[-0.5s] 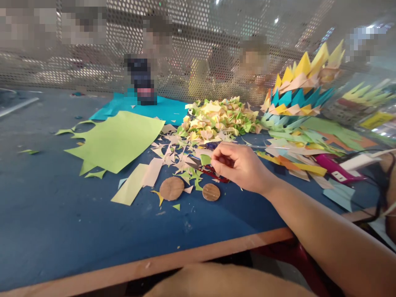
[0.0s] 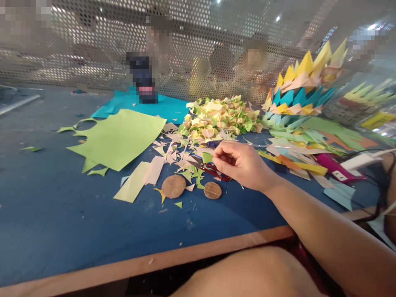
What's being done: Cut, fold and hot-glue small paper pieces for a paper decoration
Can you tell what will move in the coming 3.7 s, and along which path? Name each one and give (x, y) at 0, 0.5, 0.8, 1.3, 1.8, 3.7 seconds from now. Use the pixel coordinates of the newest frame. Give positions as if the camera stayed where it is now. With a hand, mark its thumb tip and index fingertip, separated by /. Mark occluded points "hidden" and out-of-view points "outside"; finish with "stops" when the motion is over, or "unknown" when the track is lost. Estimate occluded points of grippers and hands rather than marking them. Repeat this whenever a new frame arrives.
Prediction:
right hand: (213, 162)/(221, 168) (214, 162)/(221, 168) (213, 163)/(220, 169) (212, 163)/(217, 169) (208, 165)/(207, 168) unknown

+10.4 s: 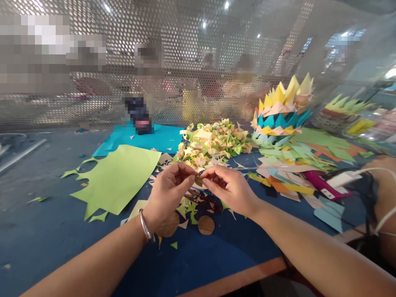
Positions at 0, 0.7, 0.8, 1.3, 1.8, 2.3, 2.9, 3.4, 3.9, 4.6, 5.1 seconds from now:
small red-handled scissors: (207, 200) (207, 200) (207, 200) (207, 200) (207, 200) (207, 200) (202, 197) (202, 196) (211, 178) (213, 174) (216, 172)
pale pink paper strip: hidden hidden hidden hidden hidden hidden (152, 208) (150, 211) (165, 201) (176, 205) (178, 206)
left hand: (197, 177)/(194, 176) (204, 182)/(198, 179) (203, 181)/(198, 178) (202, 177)/(197, 173) (203, 179)/(199, 176) (199, 183)/(199, 182) (159, 186)/(159, 188) (158, 200)/(150, 201) (178, 186)/(175, 167) (188, 191)/(184, 169) (190, 193)/(185, 170)
right hand: (204, 182)/(201, 181) (207, 178)/(204, 179) (207, 178)/(204, 179) (206, 180)/(203, 177) (206, 181)/(204, 178) (206, 181)/(204, 181) (201, 203)/(204, 204) (206, 202)/(208, 203) (211, 183)/(213, 183) (202, 179)/(207, 179) (207, 176)/(211, 175)

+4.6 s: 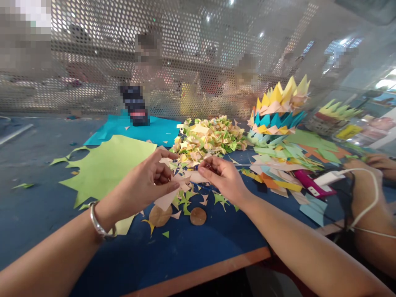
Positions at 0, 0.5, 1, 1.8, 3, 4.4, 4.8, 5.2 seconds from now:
small red-handled scissors: (207, 165) (211, 163) (212, 162) (209, 171) (195, 172) stops
pale pink paper strip: (169, 195) (171, 196) (183, 211) (186, 190) (178, 167) (176, 169) stops
left hand: (182, 182)/(179, 161) (184, 184)/(180, 161) (196, 201)/(199, 173) (194, 182)/(189, 173) (176, 164)/(171, 166) (183, 169)/(172, 163) (185, 171)/(173, 162) (186, 172)/(174, 163)
right hand: (196, 171)/(201, 172) (201, 168)/(205, 169) (196, 172)/(205, 172) (194, 180)/(201, 178) (191, 180)/(201, 186) (193, 179)/(204, 189) stops

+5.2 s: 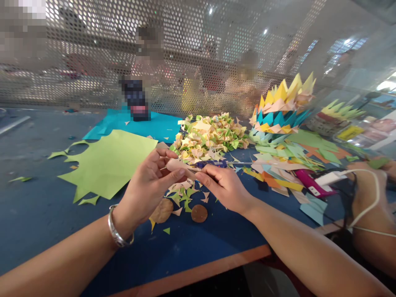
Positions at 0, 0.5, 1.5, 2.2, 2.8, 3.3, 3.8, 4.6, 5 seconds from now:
pale pink paper strip: (179, 167) (180, 169) (185, 173) (188, 174) (191, 176) (193, 178) (196, 182) (201, 192) (201, 195)
left hand: (189, 169)/(176, 159) (190, 171)/(178, 160) (193, 173)/(180, 162) (192, 171)/(178, 166) (193, 171)/(184, 175) (194, 173)/(189, 180) (196, 176)/(189, 182) (198, 182)/(190, 188) (200, 185)/(190, 191)

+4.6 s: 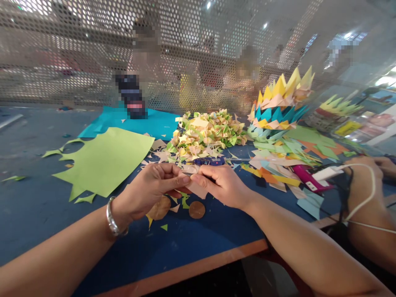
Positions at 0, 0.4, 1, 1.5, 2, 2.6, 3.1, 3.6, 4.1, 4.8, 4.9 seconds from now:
pale pink paper strip: (196, 188) (197, 191) (141, 185) (141, 185) (141, 185) (141, 185) hidden hidden hidden hidden hidden
pale pink paper scrap: hidden hidden (158, 145) (157, 146) (177, 162) (185, 165) (185, 163) (182, 165) (182, 162) stops
left hand: (195, 178)/(187, 185) (196, 181)/(186, 188) (144, 157)/(145, 155) (151, 149)/(154, 153) (186, 163)/(180, 165) (189, 166)/(186, 167) (191, 169)/(187, 172) (190, 170)/(186, 175) (184, 160)/(181, 163) (188, 163)/(183, 167) (188, 164)/(184, 166)
right hand: (192, 178)/(208, 188) (192, 178)/(207, 189) (193, 175)/(209, 182) (191, 180)/(206, 184) (193, 172)/(206, 179) (191, 177)/(196, 177) (193, 179)/(198, 181) (192, 179)/(199, 180) (193, 171)/(208, 180) (193, 174)/(206, 183) (193, 174)/(206, 183)

